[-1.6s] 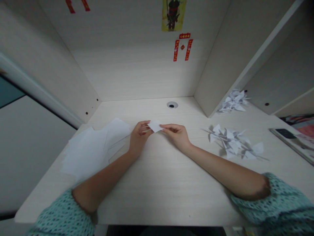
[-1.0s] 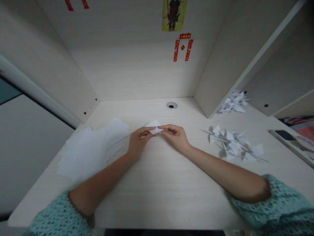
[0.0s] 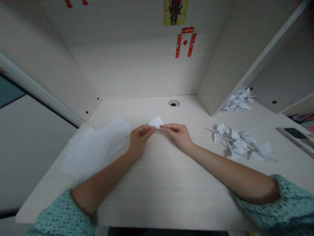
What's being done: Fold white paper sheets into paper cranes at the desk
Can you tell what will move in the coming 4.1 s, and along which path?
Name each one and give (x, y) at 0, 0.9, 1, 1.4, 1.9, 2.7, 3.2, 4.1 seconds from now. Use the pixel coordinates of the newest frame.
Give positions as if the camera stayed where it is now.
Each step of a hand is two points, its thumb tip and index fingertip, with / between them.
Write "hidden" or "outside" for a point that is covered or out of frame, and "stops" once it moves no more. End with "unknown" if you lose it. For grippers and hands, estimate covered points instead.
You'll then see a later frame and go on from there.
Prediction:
left hand: (156, 130)/(155, 129) (155, 128)/(153, 129) (155, 129)/(153, 129) (156, 129)/(153, 129) (154, 128)/(152, 128) (155, 129)/(152, 129) (155, 129)/(152, 129) (156, 129)/(149, 120)

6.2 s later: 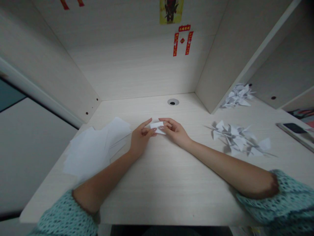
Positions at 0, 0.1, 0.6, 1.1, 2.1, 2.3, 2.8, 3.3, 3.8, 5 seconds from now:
left hand: (157, 129)/(151, 119) (158, 130)/(153, 120) (152, 126)/(151, 119) (156, 130)/(151, 118) (157, 130)/(153, 120) (156, 129)/(156, 124) stops
right hand: (161, 128)/(159, 121) (161, 128)/(159, 121) (160, 131)/(156, 127) (160, 131)/(158, 123) (162, 126)/(161, 128) stops

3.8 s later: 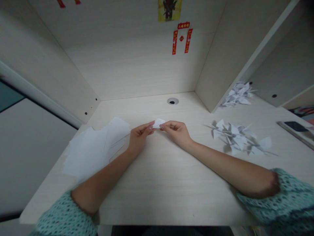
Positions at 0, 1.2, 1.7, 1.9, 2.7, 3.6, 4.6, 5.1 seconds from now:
left hand: (153, 127)/(154, 122) (155, 128)/(154, 122) (156, 128)/(155, 123) (156, 128)/(155, 123) (157, 129)/(156, 125) (159, 130)/(159, 133) (160, 132)/(160, 136) (160, 132)/(158, 139)
right hand: (161, 127)/(161, 128) (160, 128)/(161, 128) (160, 129)/(162, 128) (160, 129)/(162, 128) (161, 127)/(172, 128) (159, 129)/(161, 131) unknown

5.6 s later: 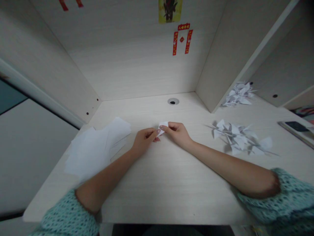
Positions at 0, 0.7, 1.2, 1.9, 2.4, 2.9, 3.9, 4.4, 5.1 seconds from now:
small folded white paper: (162, 127) (158, 127) (158, 130) (155, 126) (155, 125) (154, 125) (156, 129) stops
left hand: (159, 131)/(160, 138) (159, 131)/(159, 138) (155, 126)/(157, 135) (150, 123)/(155, 130) (150, 123)/(155, 129) (158, 130)/(155, 119) (160, 132)/(159, 125) stops
right hand: (161, 127)/(160, 132) (161, 127)/(158, 126) (157, 134)/(155, 125) (160, 131)/(155, 127) (162, 130)/(159, 128) (160, 132)/(160, 131) (166, 128)/(163, 128) (163, 130)/(159, 126) (165, 126)/(163, 124)

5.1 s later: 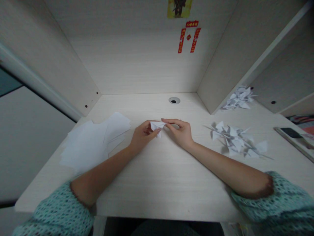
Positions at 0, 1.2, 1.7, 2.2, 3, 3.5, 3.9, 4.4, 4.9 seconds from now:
small folded white paper: (158, 127) (156, 125) (155, 125) (154, 125) (152, 124) (152, 125) (152, 123) (154, 124) (157, 126)
left hand: (161, 130)/(160, 124) (157, 130)/(158, 121) (155, 128)/(157, 120) (154, 127)/(156, 120) (152, 123)/(154, 118) (153, 124)/(155, 120) (150, 123)/(153, 117) (155, 127)/(154, 114) (154, 129)/(160, 118)
right hand: (165, 123)/(163, 121) (161, 128)/(160, 122) (161, 129)/(159, 124) (162, 129)/(158, 124) (162, 128)/(158, 121) (163, 128)/(159, 127) (165, 125)/(161, 120) (162, 127)/(159, 126) (158, 132)/(159, 119)

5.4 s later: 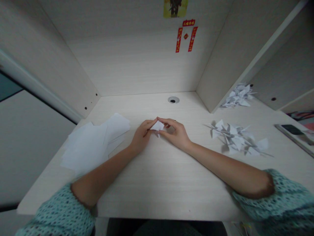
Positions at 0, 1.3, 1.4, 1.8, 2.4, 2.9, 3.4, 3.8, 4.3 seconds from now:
left hand: (154, 129)/(160, 118) (155, 127)/(158, 122) (155, 127)/(157, 123) (156, 128)/(156, 124) (155, 128)/(156, 126) (155, 127)/(155, 125) (154, 127)/(155, 125) (155, 128)/(157, 126) (157, 129)/(153, 115)
right hand: (158, 132)/(158, 119) (161, 128)/(157, 120) (161, 128)/(157, 121) (162, 128)/(157, 121) (161, 128)/(157, 123) stops

